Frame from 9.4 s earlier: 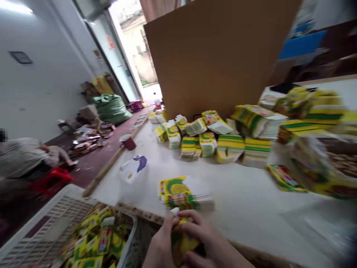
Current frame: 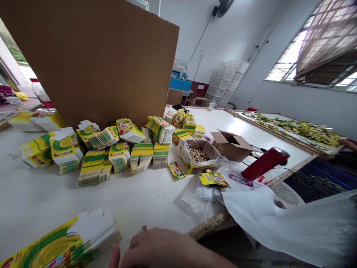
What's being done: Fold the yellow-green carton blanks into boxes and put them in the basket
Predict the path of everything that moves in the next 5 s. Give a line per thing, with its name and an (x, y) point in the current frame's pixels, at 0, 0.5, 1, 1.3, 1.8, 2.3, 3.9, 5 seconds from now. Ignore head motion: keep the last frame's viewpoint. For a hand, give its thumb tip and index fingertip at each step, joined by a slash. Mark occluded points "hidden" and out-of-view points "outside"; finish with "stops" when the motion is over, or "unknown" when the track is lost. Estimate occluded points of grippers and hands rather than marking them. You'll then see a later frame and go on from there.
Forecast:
single peanut in shell: hidden (127, 260) outside outside outside outside hidden hidden
right hand: outside outside/(119, 258) outside outside outside outside outside unknown

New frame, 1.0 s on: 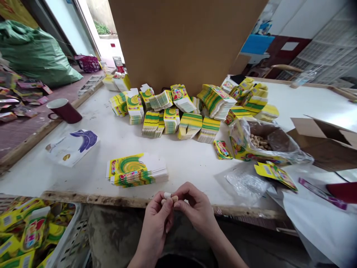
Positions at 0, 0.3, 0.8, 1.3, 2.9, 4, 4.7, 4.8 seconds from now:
left hand: (172, 196)/(171, 203) (165, 196)/(166, 189) (174, 207)/(177, 205) (165, 199)/(170, 211) (154, 195)/(161, 198) (191, 235)/(194, 240) (157, 196)/(176, 203) (155, 195)/(173, 198)
right hand: (173, 203)/(175, 199) (175, 201)/(173, 199) (169, 205)/(173, 207) (168, 203)/(173, 205) (181, 258)/(179, 257) unknown

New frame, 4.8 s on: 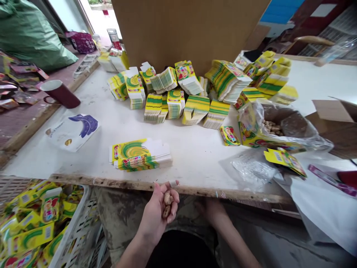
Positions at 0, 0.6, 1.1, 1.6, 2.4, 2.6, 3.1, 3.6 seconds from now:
single peanut in shell: hidden (171, 200) (174, 192) (175, 196) (172, 201) (172, 198) (172, 191) hidden
left hand: (159, 179)/(178, 182) (157, 182)/(174, 180) (171, 189)/(170, 191) (172, 193)/(171, 192) (183, 207)/(179, 182) (174, 197)/(182, 189) (168, 192)/(176, 192) (172, 199)/(177, 187)
right hand: (199, 202)/(197, 192) (179, 199)/(169, 200) (175, 197)/(173, 189) (174, 201)/(173, 196) (170, 207)/(171, 200) (170, 205)/(176, 202) (173, 192)/(174, 194) (178, 184)/(173, 188)

